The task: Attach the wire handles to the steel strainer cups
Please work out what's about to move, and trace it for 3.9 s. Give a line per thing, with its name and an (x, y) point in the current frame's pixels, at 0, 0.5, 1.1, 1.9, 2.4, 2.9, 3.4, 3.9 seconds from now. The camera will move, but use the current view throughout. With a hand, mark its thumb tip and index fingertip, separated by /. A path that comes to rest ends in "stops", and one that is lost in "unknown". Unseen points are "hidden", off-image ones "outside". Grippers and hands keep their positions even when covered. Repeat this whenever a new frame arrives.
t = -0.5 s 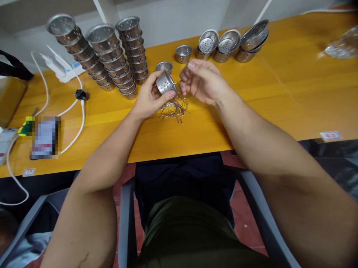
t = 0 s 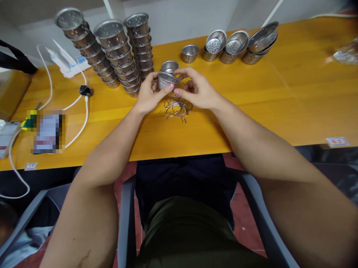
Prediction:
perforated steel strainer cup: (167, 81) (177, 54) (166, 62) (168, 65) stops
perforated steel strainer cup: (190, 53) (190, 53) (190, 53) (186, 53) (191, 45) (165, 82) (165, 83) (159, 76)
left hand: (168, 88)/(164, 77) (170, 88)/(166, 81) (171, 93)/(168, 84) (170, 94)/(168, 84) (171, 93)/(168, 82) (165, 78)/(167, 77) (165, 84)/(166, 72) (154, 63)/(156, 73)
right hand: (168, 96)/(171, 82) (173, 66)/(179, 66) (164, 70)/(170, 70) (177, 62)/(181, 56) (187, 63)/(188, 58) (155, 92)/(171, 89) (163, 79)/(176, 82) (163, 101)/(170, 89)

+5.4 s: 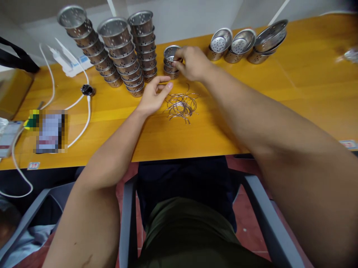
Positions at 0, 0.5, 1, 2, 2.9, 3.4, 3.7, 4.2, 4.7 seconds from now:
perforated steel strainer cup: (221, 40) (221, 41) (219, 36) (174, 80) (170, 76) (172, 47) stops
perforated steel strainer cup: (214, 54) (214, 54) (214, 54) (214, 54) (214, 54) (214, 54) (213, 58) (211, 61) (176, 78)
left hand: (172, 84)/(170, 81) (173, 85)/(170, 81) (174, 86)/(170, 79) (172, 99)/(170, 71) (167, 92)/(163, 71) (170, 89)/(167, 76) (172, 93)/(169, 79) (171, 91)/(169, 78) (174, 98)/(169, 71)
right hand: (173, 67)/(172, 68) (213, 59)/(213, 52) (211, 52)/(210, 54) (170, 84)/(181, 86) (169, 86)/(176, 85) (180, 56)/(177, 60) (179, 59)/(178, 62) (215, 72)/(209, 69) (171, 85)/(178, 84)

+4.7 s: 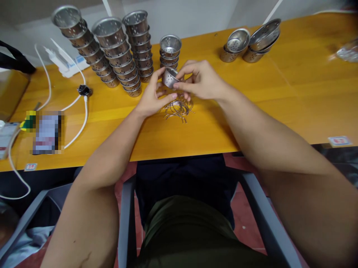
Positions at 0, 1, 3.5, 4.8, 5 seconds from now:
perforated steel strainer cup: (171, 77) (169, 79) (165, 39) stops
perforated steel strainer cup: (238, 40) (238, 40) hidden (167, 80) (168, 80)
left hand: (171, 97)/(166, 70) (164, 86)/(166, 75) (174, 91)/(167, 75) (170, 97)/(167, 70) (170, 95)/(166, 73)
right hand: (167, 84)/(174, 83) (182, 73)/(186, 77) unknown

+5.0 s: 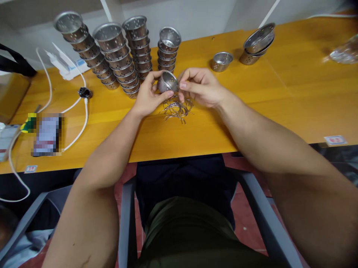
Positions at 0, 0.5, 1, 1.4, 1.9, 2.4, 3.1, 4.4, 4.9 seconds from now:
perforated steel strainer cup: (167, 83) (168, 82) (169, 28) (167, 29) (163, 31) (166, 36) stops
perforated steel strainer cup: (222, 61) (222, 61) (222, 61) (222, 61) hidden hidden (189, 79) (160, 76) (165, 72)
left hand: (169, 96)/(165, 75) (167, 90)/(165, 78) (169, 90)/(166, 83) (169, 93)/(167, 84) (168, 95)/(168, 85) (168, 96)/(168, 86) (171, 97)/(169, 84) (159, 77)/(155, 73) (162, 85)/(159, 76)
right hand: (178, 89)/(183, 87) (165, 95)/(169, 86) (178, 42)/(170, 44) (165, 58)/(162, 42) (167, 50)/(169, 47) (184, 38)/(181, 11) (187, 86)/(193, 82) (174, 97)/(181, 92) (161, 92)/(162, 70)

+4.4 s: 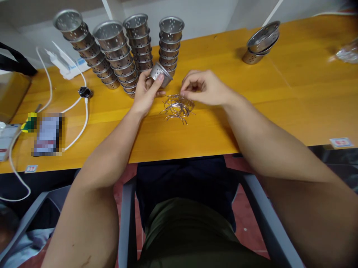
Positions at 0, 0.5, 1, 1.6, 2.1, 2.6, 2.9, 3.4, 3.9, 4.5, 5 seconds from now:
perforated steel strainer cup: (161, 75) (166, 72) (169, 13) (166, 14) (168, 18) (171, 18) stops
perforated steel strainer cup: (263, 36) (263, 36) (263, 36) (263, 36) (263, 36) (261, 38) (259, 40) (246, 43) (228, 35) (180, 64) (177, 82)
perforated steel strainer cup: (262, 48) (262, 48) (262, 48) (262, 48) (262, 48) (248, 49) (243, 50) (237, 50) (217, 49) (159, 86) (158, 85)
perforated steel strainer cup: (252, 57) (252, 57) hidden hidden hidden hidden (243, 58) (229, 61) (224, 62) stops
left hand: (160, 76)/(156, 72) (163, 84)/(160, 75) (168, 84)/(163, 79) (169, 88)/(166, 82) (170, 91)/(168, 85) (171, 90)/(168, 84) (172, 91)/(168, 85) (171, 91)/(168, 85) (173, 91)/(168, 84) (172, 99)/(161, 73) (165, 84)/(173, 74)
right hand: (175, 97)/(182, 92) (162, 92)/(163, 69) (179, 25)/(174, 30) (174, 26)/(176, 30) (171, 41)/(174, 40) (227, 28)/(236, 1) (246, 74)/(253, 50) (238, 63)/(241, 56) (220, 50)/(229, 50) (173, 82)/(188, 75) (159, 100)/(174, 105)

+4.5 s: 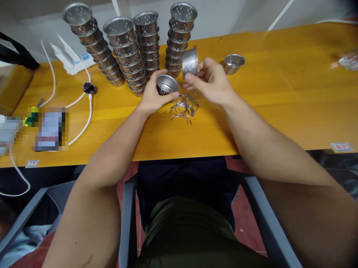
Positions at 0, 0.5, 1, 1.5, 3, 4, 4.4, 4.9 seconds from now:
perforated steel strainer cup: (190, 63) (188, 81) (186, 89) (181, 86) (178, 83) (200, 63) stops
perforated steel strainer cup: (167, 84) (173, 82) (171, 86) (168, 81) (166, 80) (173, 83) (176, 86) (177, 86)
curved wire handle: hidden hidden hidden hidden hidden (169, 83) (172, 84) (181, 82)
left hand: (178, 98)/(167, 72) (175, 82)/(181, 73) (176, 90)/(182, 87) (171, 80)/(179, 84) (166, 74)/(173, 81) (180, 102)/(171, 74) (185, 106)/(173, 81) (187, 96)/(175, 81)
right hand: (181, 80)/(195, 74) (166, 98)/(180, 104) (175, 97)/(183, 104) (180, 78)/(183, 75) (175, 93)/(179, 91) (167, 87)/(175, 74) (166, 87)/(171, 80) (172, 74)/(178, 75)

